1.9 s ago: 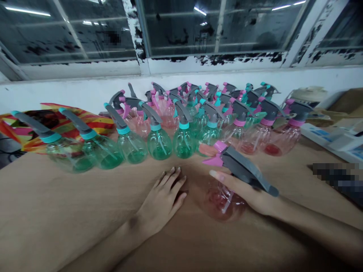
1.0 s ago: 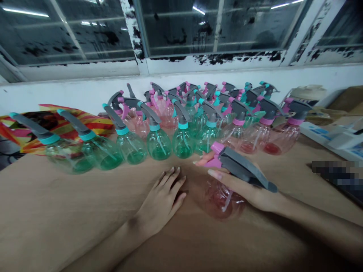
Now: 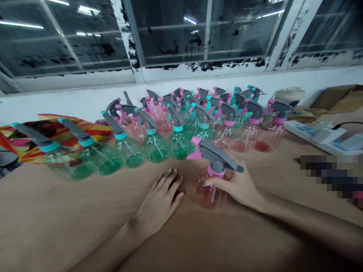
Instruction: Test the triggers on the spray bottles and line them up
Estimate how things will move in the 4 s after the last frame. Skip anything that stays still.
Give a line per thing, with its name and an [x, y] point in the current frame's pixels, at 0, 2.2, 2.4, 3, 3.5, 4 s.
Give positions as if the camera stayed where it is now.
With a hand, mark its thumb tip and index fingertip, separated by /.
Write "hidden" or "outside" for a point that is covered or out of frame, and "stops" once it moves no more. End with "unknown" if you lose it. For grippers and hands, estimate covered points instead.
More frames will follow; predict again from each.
pink spray bottle with grey trigger head: [212, 180] [299, 129] stops
green spray bottle with grey trigger head: [64, 159] [64, 159] [64, 159] [64, 159] [26, 179] outside
left hand: [182, 193]/[182, 178] [171, 184]/[179, 172] [171, 197]/[178, 180] outside/[130, 242] outside/[121, 248] outside/[118, 248]
right hand: [205, 179]/[205, 162] [316, 131]/[321, 125] [262, 143]/[256, 142] [39, 182]/[54, 160] [47, 166]/[58, 156] [8, 242]/[54, 197]

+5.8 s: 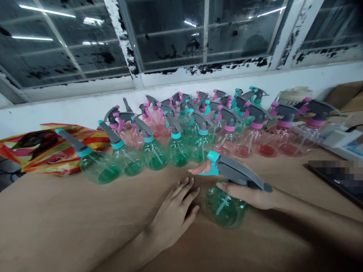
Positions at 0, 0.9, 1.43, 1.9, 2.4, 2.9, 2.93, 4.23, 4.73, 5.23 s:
right hand: [217, 183]/[200, 172] [216, 186]/[219, 187] [212, 182]/[205, 178] [213, 183]/[208, 177] [214, 186]/[213, 192] [214, 181]/[212, 182] [215, 180]/[213, 182] [220, 182]/[212, 182] [221, 183]/[230, 192] unknown

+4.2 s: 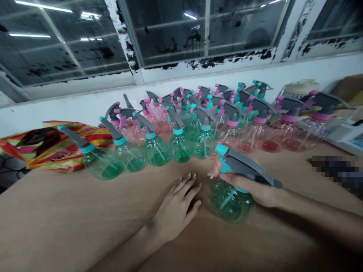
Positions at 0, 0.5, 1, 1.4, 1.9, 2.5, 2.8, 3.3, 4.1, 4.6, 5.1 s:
green spray bottle with grey trigger head: [234, 193] [234, 193] [234, 193] [234, 193] [232, 196] [115, 226] [47, 218] [63, 176] [69, 165] stops
green spray bottle with grey trigger head: [100, 160] [100, 160] [100, 160] [100, 160] [100, 160] [100, 160] [100, 160] [100, 166] [99, 178] [146, 218] [232, 210]
left hand: [198, 202]/[202, 185] [198, 202]/[201, 185] [198, 202]/[202, 185] [198, 202]/[202, 185] [201, 212]/[201, 185] [140, 233]/[122, 197] [62, 223]/[53, 205] [72, 182]/[60, 173] [58, 196]/[40, 184] unknown
right hand: [223, 176]/[215, 176] [224, 177]/[232, 185] unknown

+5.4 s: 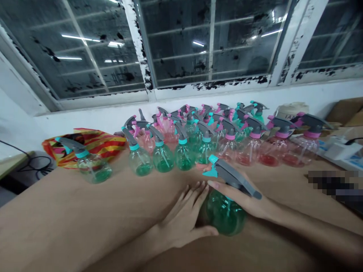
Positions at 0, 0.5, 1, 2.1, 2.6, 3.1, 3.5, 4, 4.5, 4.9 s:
left hand: [221, 236]/[211, 189] [202, 214]/[200, 185] unknown
right hand: [212, 184]/[201, 165] [210, 183]/[200, 172] [212, 181]/[210, 184] [212, 182]/[210, 183] [213, 183]/[205, 158] [214, 183]/[207, 177] [214, 179]/[213, 183] [213, 182]/[207, 163] [214, 182]/[207, 177] [213, 180]/[214, 185]

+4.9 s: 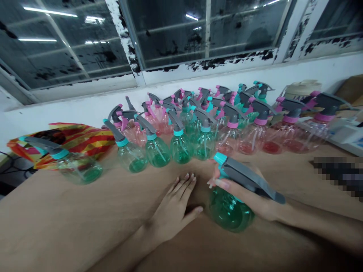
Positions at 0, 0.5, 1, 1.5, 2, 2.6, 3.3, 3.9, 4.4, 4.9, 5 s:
green spray bottle with grey trigger head: [233, 200] [232, 199] [230, 198] [233, 199] [233, 198] [228, 195] [124, 209] [102, 173] [103, 167] stops
left hand: [201, 208]/[196, 181] [202, 209]/[198, 182] [202, 209]/[198, 182] [202, 209]/[197, 182] [202, 209]/[197, 182] [203, 208]/[197, 184] [113, 234]/[115, 208] [87, 240]/[90, 215] [87, 241]/[90, 215] [84, 239]/[86, 216] [83, 239]/[85, 216]

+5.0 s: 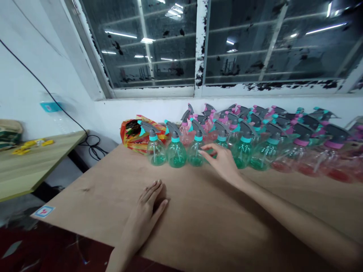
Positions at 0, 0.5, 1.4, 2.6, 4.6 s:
green spray bottle with grey trigger head: [197, 148] [197, 148] [259, 205] [319, 189] hidden
left hand: [166, 200]/[165, 183] [163, 199]/[162, 185] [266, 241]/[244, 189] [272, 204]/[265, 182] [268, 201]/[264, 183]
right hand: [201, 151]/[201, 150] [191, 145]/[201, 142] [266, 217]/[264, 188] [311, 172]/[311, 173] unknown

